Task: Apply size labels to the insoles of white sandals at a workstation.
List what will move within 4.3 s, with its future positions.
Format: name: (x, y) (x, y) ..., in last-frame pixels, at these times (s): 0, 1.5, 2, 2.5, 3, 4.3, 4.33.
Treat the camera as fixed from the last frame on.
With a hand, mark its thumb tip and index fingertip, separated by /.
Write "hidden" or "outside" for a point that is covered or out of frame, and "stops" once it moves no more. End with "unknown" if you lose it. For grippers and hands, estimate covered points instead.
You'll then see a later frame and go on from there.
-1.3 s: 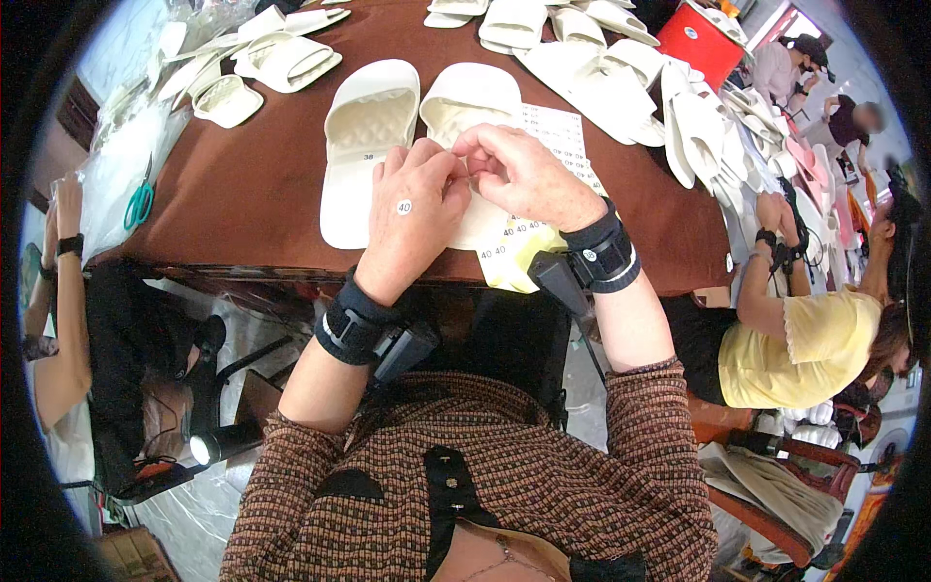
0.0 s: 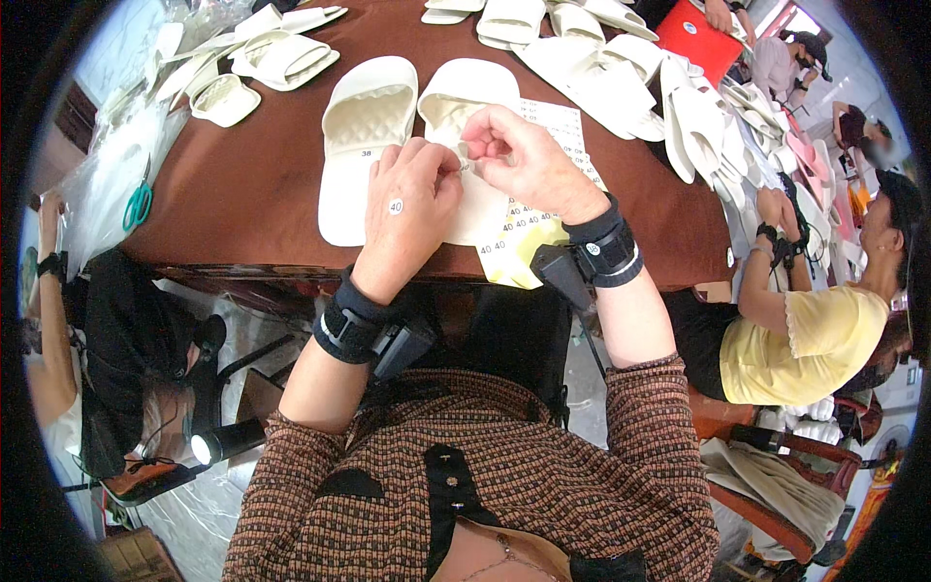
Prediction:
small round size 40 sticker: (465, 150) (480, 174) stops
left hand: (447, 177)/(448, 170) (455, 195)/(470, 187) (453, 195)/(468, 187) (449, 194)/(460, 188) unknown
right hand: (479, 159)/(467, 135) (493, 160)/(480, 151) (495, 158)/(477, 160) (494, 158)/(478, 161) (504, 154)/(489, 158) stops

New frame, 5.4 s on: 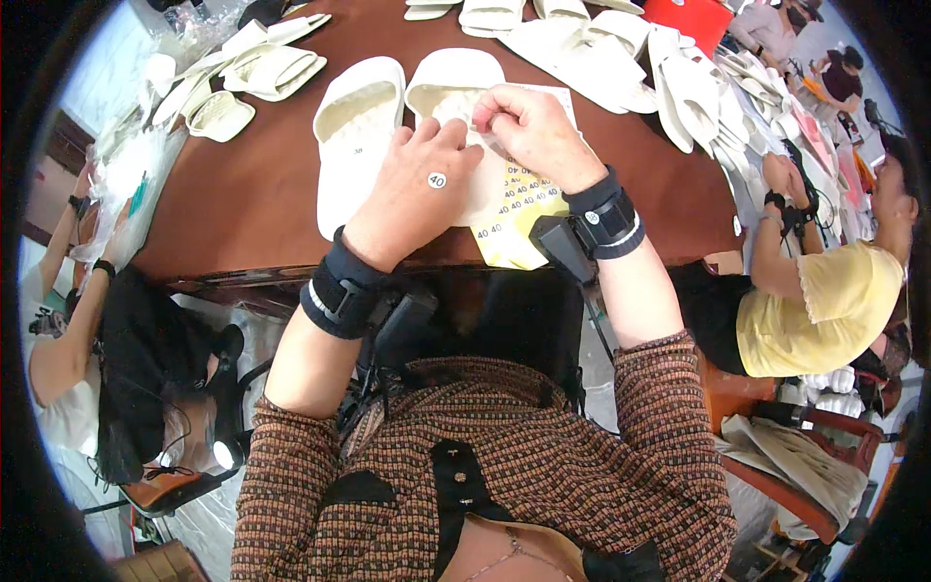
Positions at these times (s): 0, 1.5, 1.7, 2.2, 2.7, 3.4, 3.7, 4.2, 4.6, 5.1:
white slide sandal: (358, 141) (358, 141) (356, 146) (354, 147) (350, 147) (362, 156) (358, 137) (379, 69) (429, 35) (460, 23)
white slide sandal: (457, 122) (457, 122) (457, 122) (457, 122) (467, 138) (475, 116) (514, 91) (498, 62) (493, 47) (514, 61)
small round size 40 sticker: (475, 157) (475, 157) (478, 158) (484, 160) (490, 161) (489, 167) (510, 134) hidden hidden hidden
left hand: (457, 173)/(468, 163) (383, 167)/(401, 142) (328, 176)/(317, 142) (366, 194)/(326, 152) (350, 190)/(321, 142) (342, 129)/(354, 77) (331, 111)/(312, 61) (372, 70)/(310, 24) (401, 52)/(342, 7) (415, 75)/(386, 12)
right hand: (496, 119)/(481, 121) (509, 101)/(495, 95) (503, 101)/(500, 82) (495, 73)/(496, 38) (474, 83)/(471, 57) (509, 59)/(520, 48) (591, 44)/(606, 56) (590, 68)/(582, 80) (556, 86)/(540, 85) (545, 94)/(531, 97)

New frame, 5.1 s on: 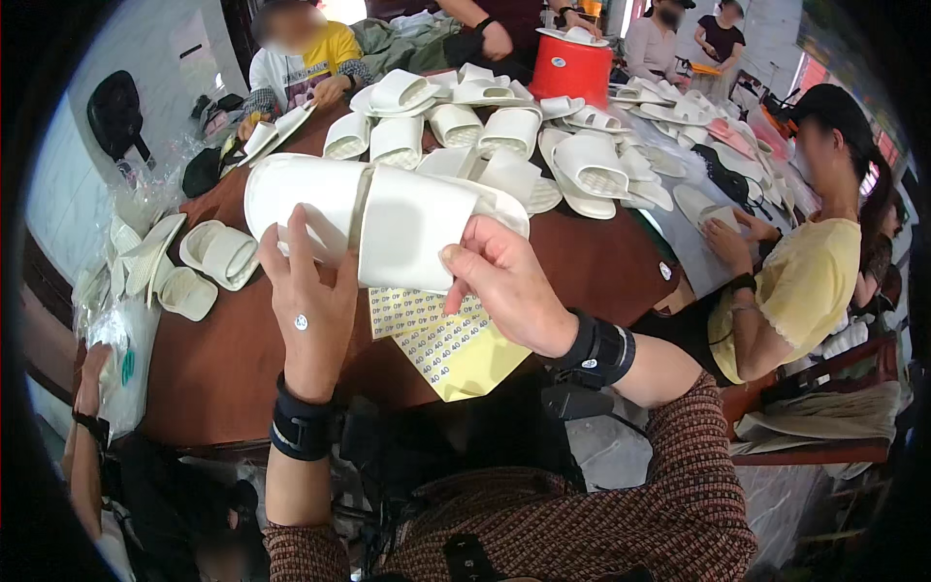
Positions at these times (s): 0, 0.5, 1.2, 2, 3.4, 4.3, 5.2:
white slide sandal: (356, 211) (391, 210) (561, 132) (560, 152) stops
white slide sandal: (412, 226) (451, 219) (579, 141) (579, 162) stops
white slide sandal: (230, 258) (230, 258) (230, 258) (230, 258) (336, 350) (382, 356) (343, 356)
white slide sandal: (205, 246) (205, 246) (205, 246) (205, 246) (307, 282) (413, 260) (478, 249)
small round size 38 sticker: hidden hidden hidden hidden (321, 299) (413, 275) (496, 263)
left hand: (340, 253)/(299, 205) (377, 256)/(351, 204) (419, 366)/(410, 334) (286, 278)/(270, 249) (333, 392)/(306, 312) (342, 399)/(328, 343) (265, 356)/(275, 334)
right hand: (444, 248)/(435, 252) (496, 233)/(486, 236) (597, 152)/(602, 155) (619, 181)/(622, 169) (493, 235)/(485, 190) (463, 247)/(484, 190) (497, 220)/(492, 186)

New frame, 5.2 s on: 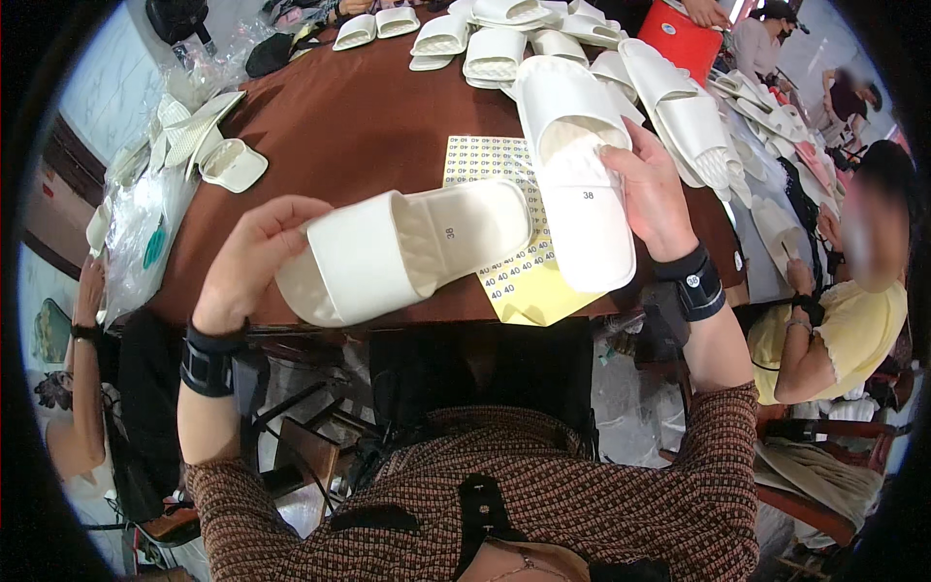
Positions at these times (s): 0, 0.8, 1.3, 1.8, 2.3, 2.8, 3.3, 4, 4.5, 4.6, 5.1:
white slide sandal: (400, 250) (425, 211) (413, 189) (408, 178) (390, 189) (383, 193) stops
white slide sandal: (576, 175) (544, 175) (504, 166) (500, 166) (473, 177) (468, 184) stops
small round size 38 sticker: (588, 195) (552, 182) (512, 177) (514, 174) (484, 189) (475, 191) stops
yellow sticker sheet with folded corners: (534, 288) (534, 288) (534, 288) (534, 288) (497, 302) (489, 302) stops
rectangular sheet of size 40 stickers: (487, 163) (487, 163) (487, 163) (487, 163) (531, 179) (529, 250) stops
left hand: (312, 234)/(329, 212) (368, 205)/(353, 161) (379, 148)/(385, 102) (459, 265)/(474, 216) (431, 273)/(459, 230) (446, 271)/(468, 234) (446, 269)/(469, 236) stops
right hand: (603, 151)/(600, 119) (563, 150)/(562, 118) (536, 140)/(539, 102) (550, 205)/(540, 155) (504, 256)/(497, 197) (520, 214)/(510, 184) (506, 189)/(494, 170) (486, 180)/(460, 170) (483, 179)/(460, 170) (482, 181)/(461, 171) (491, 179)/(459, 167)

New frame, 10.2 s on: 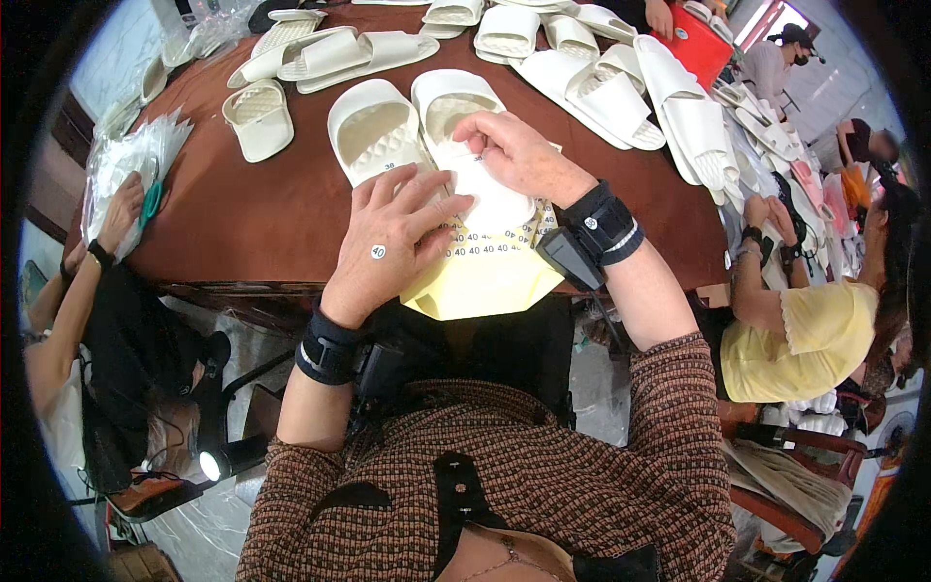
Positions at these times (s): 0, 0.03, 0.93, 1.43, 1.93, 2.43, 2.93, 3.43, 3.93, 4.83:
small round size 38 sticker: (479, 157) (479, 157) hidden hidden (479, 159) (475, 157) (477, 157) (497, 158) (500, 163) (500, 165)
right hand: (490, 149)/(461, 139) (491, 149)/(461, 137) (487, 152)/(466, 135) (479, 144)/(462, 135) (482, 152)/(469, 141) (480, 146)/(467, 137) (484, 150)/(468, 139) (505, 155)/(490, 143) (500, 161)/(493, 151) (497, 151)/(495, 138)

